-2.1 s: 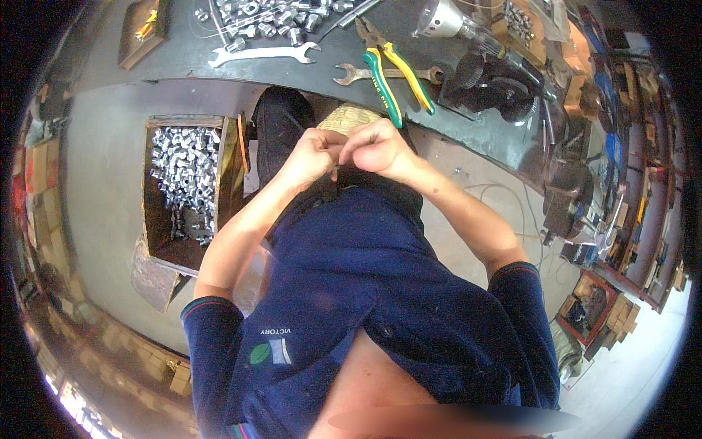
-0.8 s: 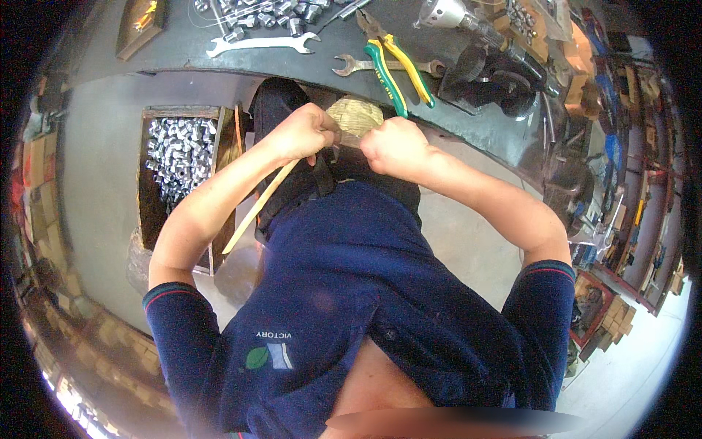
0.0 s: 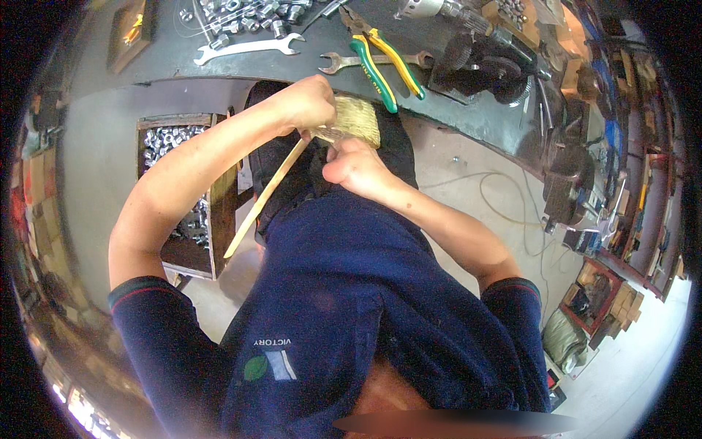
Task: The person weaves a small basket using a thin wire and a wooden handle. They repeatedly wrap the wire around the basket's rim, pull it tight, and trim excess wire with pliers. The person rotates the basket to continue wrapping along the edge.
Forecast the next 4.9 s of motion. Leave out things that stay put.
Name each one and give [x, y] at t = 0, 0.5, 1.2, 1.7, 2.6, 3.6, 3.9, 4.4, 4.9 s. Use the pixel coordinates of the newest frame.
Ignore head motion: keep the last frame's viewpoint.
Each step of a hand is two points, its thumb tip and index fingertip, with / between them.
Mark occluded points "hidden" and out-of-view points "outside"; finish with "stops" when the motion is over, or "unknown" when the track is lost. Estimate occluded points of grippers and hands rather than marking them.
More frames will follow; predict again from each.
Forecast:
small woven basket with long wooden handle: [354, 121] [336, 110] [343, 113] [348, 121] [336, 106] [348, 120] stops
left hand: [328, 122]/[327, 125] [362, 147]/[360, 139] [326, 141]/[329, 138] [325, 119]/[326, 116] [362, 141]/[360, 135] [322, 133]/[324, 129] [319, 128]/[321, 122] [316, 130]/[317, 121] [313, 134]/[313, 130]
right hand: [329, 172]/[330, 166] [309, 137]/[299, 143] [380, 121]/[341, 122] [356, 170]/[360, 156] [287, 146]/[285, 145] [364, 172]/[373, 164] [363, 153]/[368, 140] [368, 169]/[371, 153] [356, 180]/[357, 162]

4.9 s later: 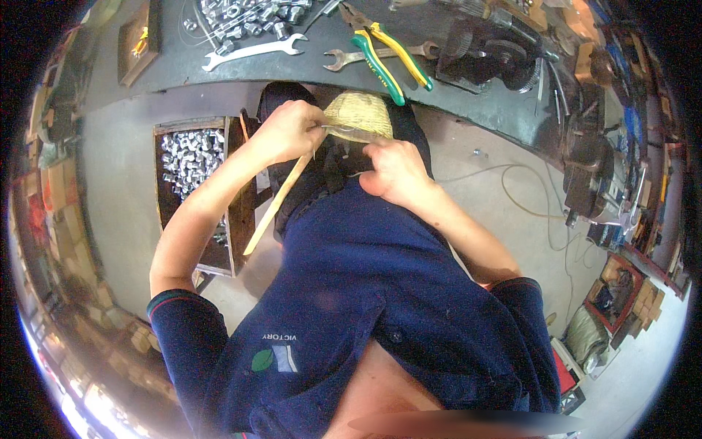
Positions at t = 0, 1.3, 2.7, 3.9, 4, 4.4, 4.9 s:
small woven basket with long wooden handle: [358, 116] [341, 123] [375, 143] [299, 154] [304, 158] [311, 158] [317, 160]
thin metal wire: [351, 132] hidden hidden [324, 170] [319, 160] [318, 140] [323, 149]
left hand: [324, 131]/[324, 127] [335, 119]/[337, 117] [366, 144]/[385, 132] [330, 183]/[335, 161] [324, 178]/[331, 152] [321, 166]/[326, 138] [335, 180]/[329, 150]
right hand: [370, 175]/[370, 157] [362, 156]/[350, 144] [375, 149]/[349, 138] [349, 127]/[329, 147] [347, 109]/[328, 132] [342, 100]/[340, 114] [345, 117]/[349, 123]

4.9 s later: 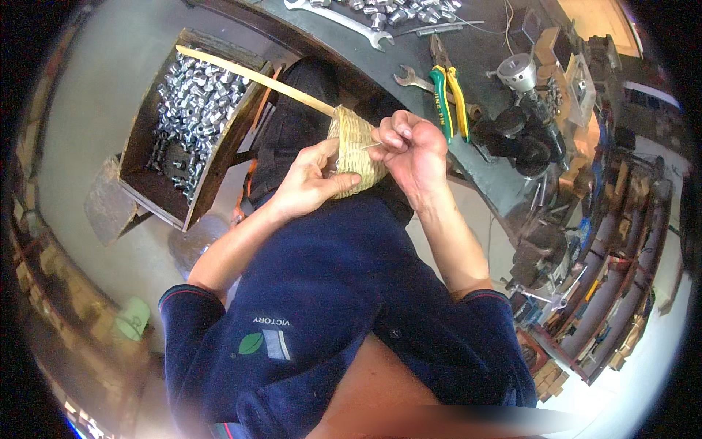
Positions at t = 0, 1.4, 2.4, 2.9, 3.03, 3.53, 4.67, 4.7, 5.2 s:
small woven basket with long wooden handle: [354, 151] [359, 155] [368, 144] [360, 144] [358, 142] [357, 140] [372, 148] [374, 146] [406, 75]
thin metal wire: [370, 146] [365, 160] [367, 180] [368, 179] hidden hidden [357, 167] [359, 162] [365, 82]
left hand: [360, 178]/[364, 148] [340, 151]/[350, 153] [360, 168]/[361, 170] [364, 170]/[363, 168] [361, 170]/[358, 170] [367, 171]/[365, 169] [379, 126]/[377, 138] [380, 118]/[379, 131] [365, 29]/[376, 46]
right hand: [407, 130]/[406, 137] [428, 173]/[383, 148] [386, 166]/[375, 178] [381, 166]/[376, 181] [375, 162]/[373, 178] [374, 168]/[370, 175] [420, 131]/[405, 132] [420, 125]/[402, 124] [430, 115]/[435, 103]

